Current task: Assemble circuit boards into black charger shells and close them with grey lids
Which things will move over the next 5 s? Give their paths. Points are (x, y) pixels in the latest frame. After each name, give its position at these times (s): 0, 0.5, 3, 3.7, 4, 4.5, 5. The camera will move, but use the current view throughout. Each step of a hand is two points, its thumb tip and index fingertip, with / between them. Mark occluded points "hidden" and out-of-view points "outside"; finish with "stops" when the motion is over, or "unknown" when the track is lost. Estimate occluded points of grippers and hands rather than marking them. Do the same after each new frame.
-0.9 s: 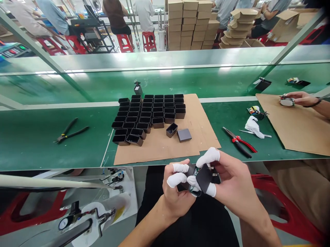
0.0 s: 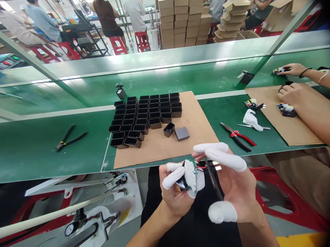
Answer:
black charger shell: (182, 181) hidden (176, 186) (176, 186) (177, 185) (181, 180) (184, 182)
white-coated circuit board with wired lid: (193, 176) (194, 184) hidden (185, 197) (184, 193) (186, 185) (197, 193)
right hand: (205, 219)/(207, 157) (186, 199)/(200, 173) unknown

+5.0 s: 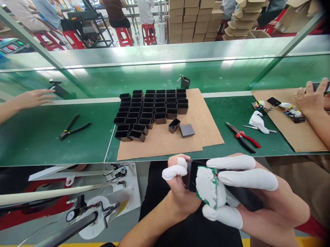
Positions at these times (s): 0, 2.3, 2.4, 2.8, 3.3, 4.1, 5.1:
black charger shell: (193, 176) hidden hidden (190, 176) (193, 175) (200, 159) (191, 164)
white-coated circuit board with wired lid: (210, 187) (202, 182) (202, 182) (200, 179) (199, 176) (203, 146) (197, 155)
right hand: (209, 199)/(222, 182) (201, 194)/(208, 185) (200, 194)/(207, 185) (201, 187)/(207, 182) (194, 191)/(199, 167) (204, 172)/(213, 146) (196, 162)/(196, 145)

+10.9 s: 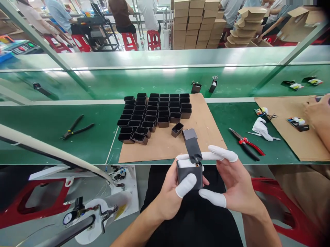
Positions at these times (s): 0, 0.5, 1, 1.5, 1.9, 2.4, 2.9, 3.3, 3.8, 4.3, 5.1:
black charger shell: (190, 176) (197, 159) (195, 158) (194, 158) (203, 162) (210, 160) (202, 164) (200, 165) (192, 156) (192, 161) (206, 167)
left hand: (196, 175)/(199, 168) (194, 163)/(195, 152) (197, 161)/(189, 156) (201, 164)/(188, 155) (203, 168)/(196, 164) (211, 171)/(199, 165) (203, 172)/(189, 158) (201, 174)/(183, 160) (187, 159)/(183, 158) (189, 168)/(188, 177) (188, 159)/(199, 166)
right hand: (200, 190)/(210, 149) (204, 164)/(204, 147) (202, 159)/(200, 149) (201, 154)/(196, 148) (204, 146)/(200, 152) (212, 143)/(201, 151) (209, 163)/(207, 147) (210, 165)/(216, 159) (195, 145)/(196, 150) (190, 147)/(195, 153) (214, 150)/(211, 153)

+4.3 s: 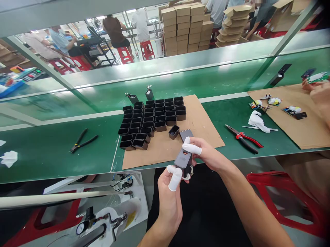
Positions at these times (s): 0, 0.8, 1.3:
black charger shell: (184, 159) (196, 164) (209, 145)
left hand: (179, 166)/(181, 175) (180, 158)/(192, 164) (214, 152)/(208, 145)
right hand: (180, 147)/(187, 152) (198, 147)/(200, 151) (220, 155)/(231, 148)

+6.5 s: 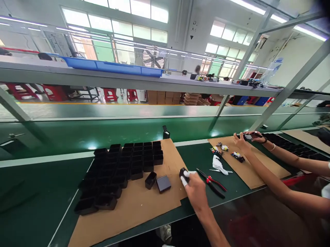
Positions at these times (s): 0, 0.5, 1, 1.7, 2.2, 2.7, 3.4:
black charger shell: (184, 174) (180, 180) (193, 187) (191, 187) (189, 188) (178, 188) (176, 189)
right hand: (186, 177)/(183, 177) (179, 182)/(180, 181) (197, 187)/(193, 181) (196, 196)/(192, 186) (195, 193)/(188, 185) (177, 190)/(183, 192) (166, 223)/(169, 215)

